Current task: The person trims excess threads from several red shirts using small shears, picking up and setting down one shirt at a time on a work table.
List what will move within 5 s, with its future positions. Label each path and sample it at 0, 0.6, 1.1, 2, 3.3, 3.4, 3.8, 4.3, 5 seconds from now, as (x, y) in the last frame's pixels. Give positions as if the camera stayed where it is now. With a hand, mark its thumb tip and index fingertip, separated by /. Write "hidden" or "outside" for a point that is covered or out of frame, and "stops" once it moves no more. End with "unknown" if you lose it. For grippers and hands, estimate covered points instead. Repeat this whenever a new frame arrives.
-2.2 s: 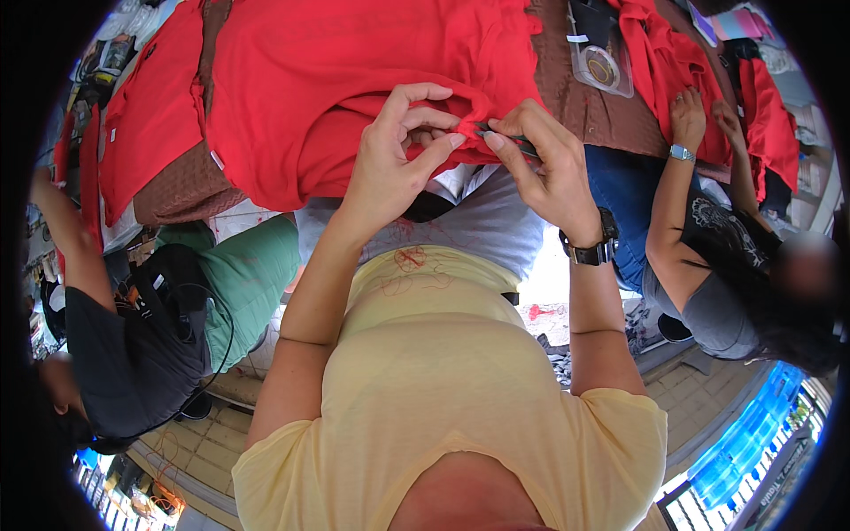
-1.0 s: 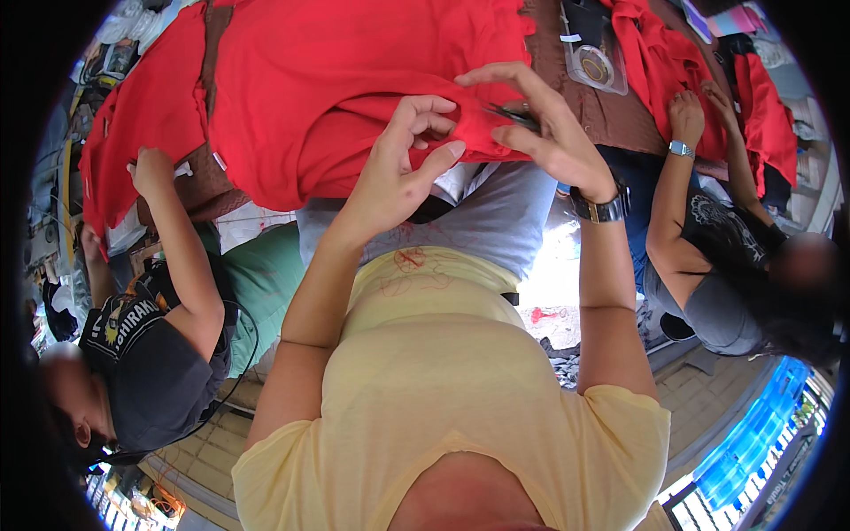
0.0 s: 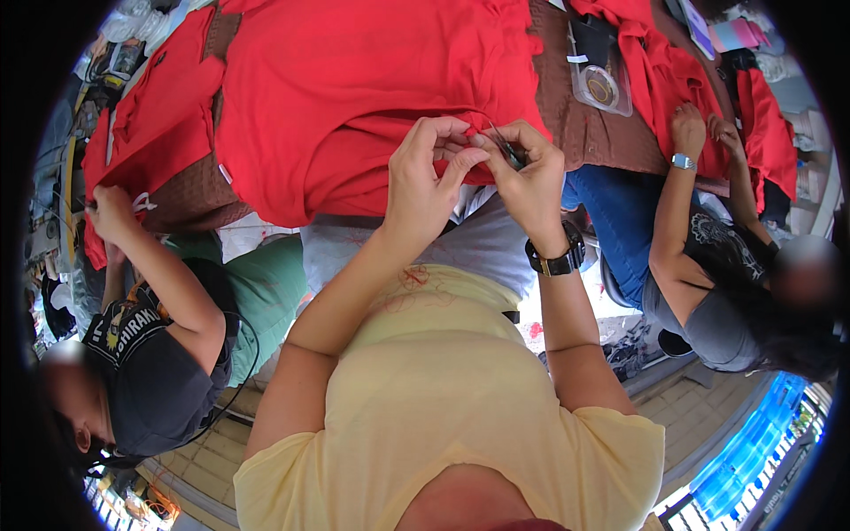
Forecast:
small black thread shears: (509, 150) (515, 153) (474, 152) (477, 161) (533, 166) (524, 181) (473, 165) (505, 181) (524, 173)
left hand: (477, 148)/(464, 131) (455, 124)/(460, 131) (456, 136)/(455, 138) (462, 150)/(463, 148) (458, 139)/(461, 141) (457, 136)/(460, 139) (464, 148)/(462, 150) (443, 165)/(437, 170) (483, 134)/(485, 127)
right hand: (481, 145)/(484, 138) (498, 130)/(496, 126) (489, 149)/(469, 178) (483, 143)/(475, 176) (499, 144)/(507, 144) (496, 153)/(492, 166) (479, 156)/(465, 184) (499, 151)/(493, 176) (492, 160)/(512, 152)

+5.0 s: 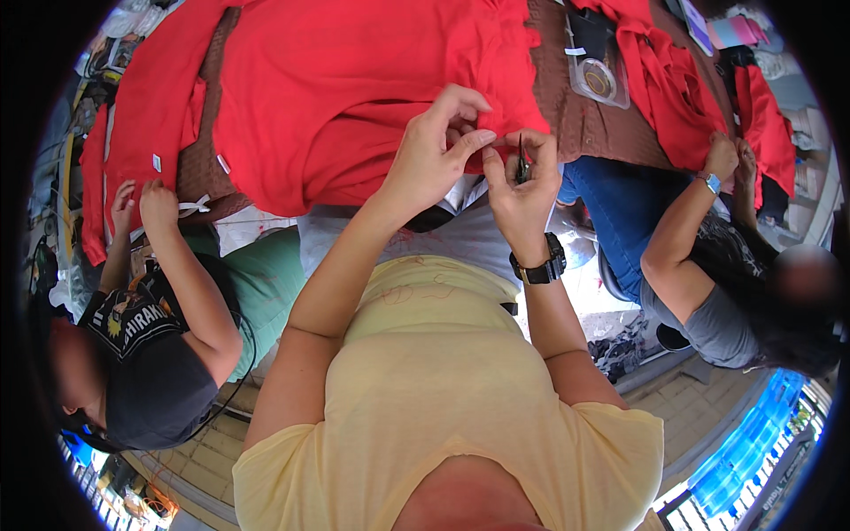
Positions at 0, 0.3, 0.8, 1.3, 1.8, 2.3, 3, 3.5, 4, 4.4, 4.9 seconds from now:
small black thread shears: (522, 162) (521, 169) (482, 129) (500, 120) (500, 141) (515, 144) (497, 153) (508, 152) (485, 139) (507, 134) (527, 124)
left hand: (481, 123)/(484, 116) (468, 120)/(485, 105) (443, 98)/(457, 79) (420, 72)/(425, 72) (460, 105)/(447, 97) (455, 105)/(464, 109) (448, 115)/(453, 116) (455, 116)/(459, 122) (458, 120)/(462, 126) (446, 133)/(442, 130) (443, 113)/(444, 91)
right hand: (491, 149)/(510, 141) (494, 143)/(499, 141) (449, 115)/(486, 92) (474, 117)/(470, 103) (466, 132)/(464, 115) (483, 132)/(488, 118) (459, 144)/(474, 136) (487, 145)/(500, 138) (485, 149)/(499, 145) (509, 134)/(522, 130) (497, 115)/(499, 103)

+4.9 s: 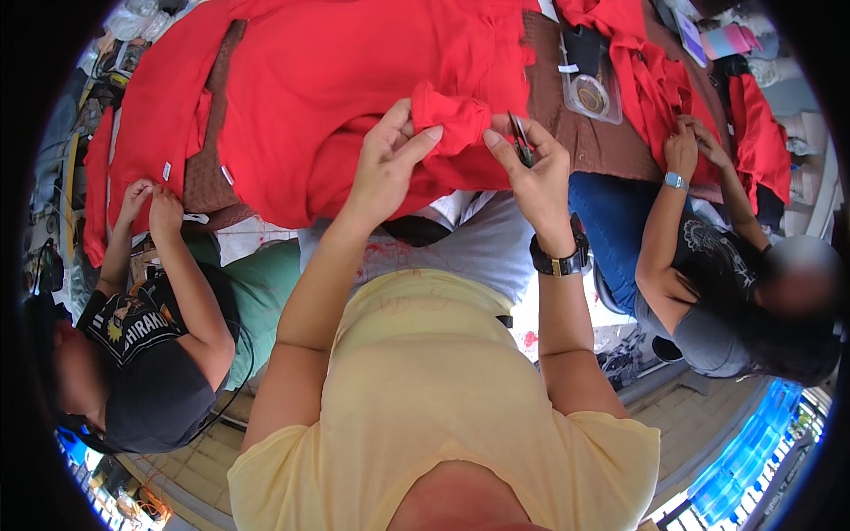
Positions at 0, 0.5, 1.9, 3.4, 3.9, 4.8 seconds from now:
small black thread shears: (522, 142) (566, 88) (431, 118) (407, 124) (406, 121) (526, 108)
left hand: (441, 132)/(443, 110) (393, 152)/(387, 106) (398, 134)/(393, 122) (372, 117)/(379, 125) (377, 111)/(386, 119) (330, 189)/(315, 173)
right hand: (493, 133)/(495, 122) (529, 77)/(537, 67) (420, 118)/(421, 107) (413, 124)/(422, 114) (411, 128)/(418, 123) (492, 97)/(504, 86)

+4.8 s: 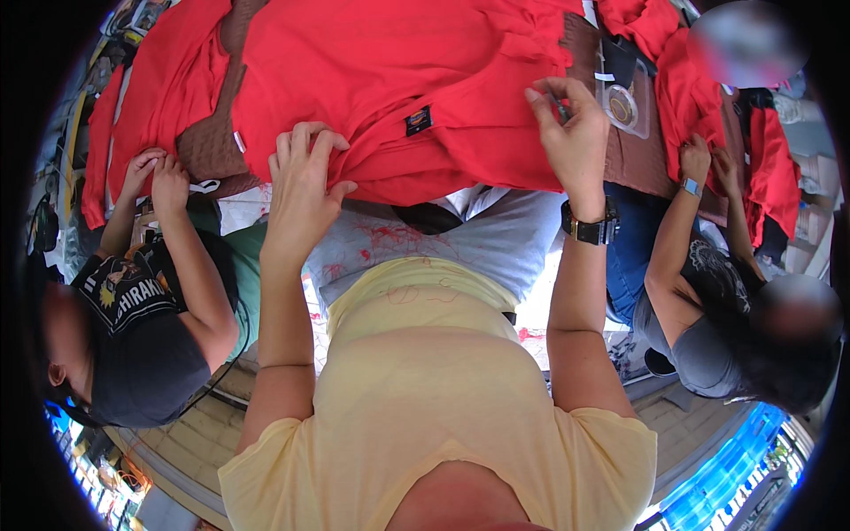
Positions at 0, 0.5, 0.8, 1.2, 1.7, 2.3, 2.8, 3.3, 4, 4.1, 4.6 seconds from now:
small black thread shears: (560, 109) (446, 107) (541, 95) (543, 78) (427, 93) (419, 54) (471, 73) (474, 101) (442, 119) (439, 118) (466, 79)
red shirt with black label: (402, 96) (395, 90) (390, 98) (392, 93) (384, 88) (372, 80) (386, 85) (394, 87) stops
left hand: (350, 166)/(337, 148) (304, 120)/(297, 123) (341, 168)/(311, 162) (316, 190)/(295, 182) (268, 97)/(272, 75) (326, 77)/(314, 56) (389, 70)/(388, 67) (406, 73)/(409, 75) (419, 93)/(421, 94) (413, 90)/(415, 90) (331, 80)/(323, 70)
right hand: (528, 93)/(541, 84) (444, 118)/(436, 90) (518, 84)/(525, 75) (522, 71)/(533, 55) (389, 91)/(392, 62) (384, 53)/(389, 68) (422, 82)/(430, 65) (447, 81)/(440, 104) (443, 86)/(429, 124) (435, 88)/(429, 127) (426, 90)/(449, 71)

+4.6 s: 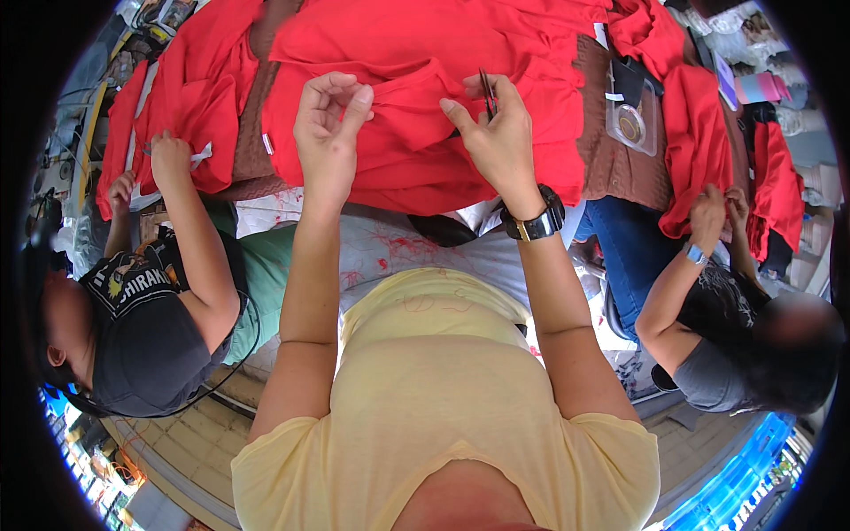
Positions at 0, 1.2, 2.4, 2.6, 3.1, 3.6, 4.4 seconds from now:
small black thread shears: (489, 97) (407, 109) (488, 95) (484, 107) (480, 109) (424, 112) (383, 52)
left hand: (364, 90)/(356, 80) (386, 98)/(387, 94) (398, 125)/(384, 110) (396, 156)/(382, 136) (363, 130)/(344, 114) (411, 148)/(379, 134) (289, 133)/(305, 106)
right hand: (451, 105)/(473, 88) (411, 87)/(406, 132) (457, 87)/(464, 88) (445, 115)/(453, 100) (444, 116)/(445, 96) (403, 123)/(396, 101) (354, 65)/(356, 57)

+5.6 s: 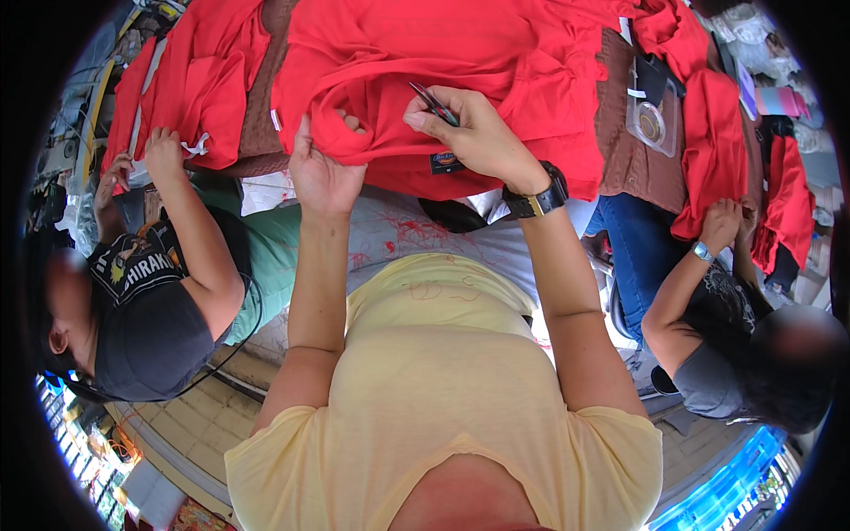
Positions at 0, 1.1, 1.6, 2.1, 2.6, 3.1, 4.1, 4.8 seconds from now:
small black thread shears: (437, 106) (440, 139) (405, 154) (384, 140) (425, 127) (565, 19) outside (480, 19)
red shirt with black label: (436, 93) (437, 96) (438, 98) (433, 99) (433, 97) (431, 78) (432, 68) (438, 78)
left hand: (302, 122)/(326, 109) (351, 157)/(317, 159) (368, 130)/(366, 119) (355, 129)/(355, 121) (356, 194)/(357, 180) (463, 216)/(473, 183) outside (332, 15)/outside
right hand: (410, 120)/(412, 122) (405, 145)/(404, 147) (382, 155)/(392, 143) (380, 121)/(387, 155) (409, 98)/(418, 144) (537, 5)/outside outside (467, 44)/(473, 12)

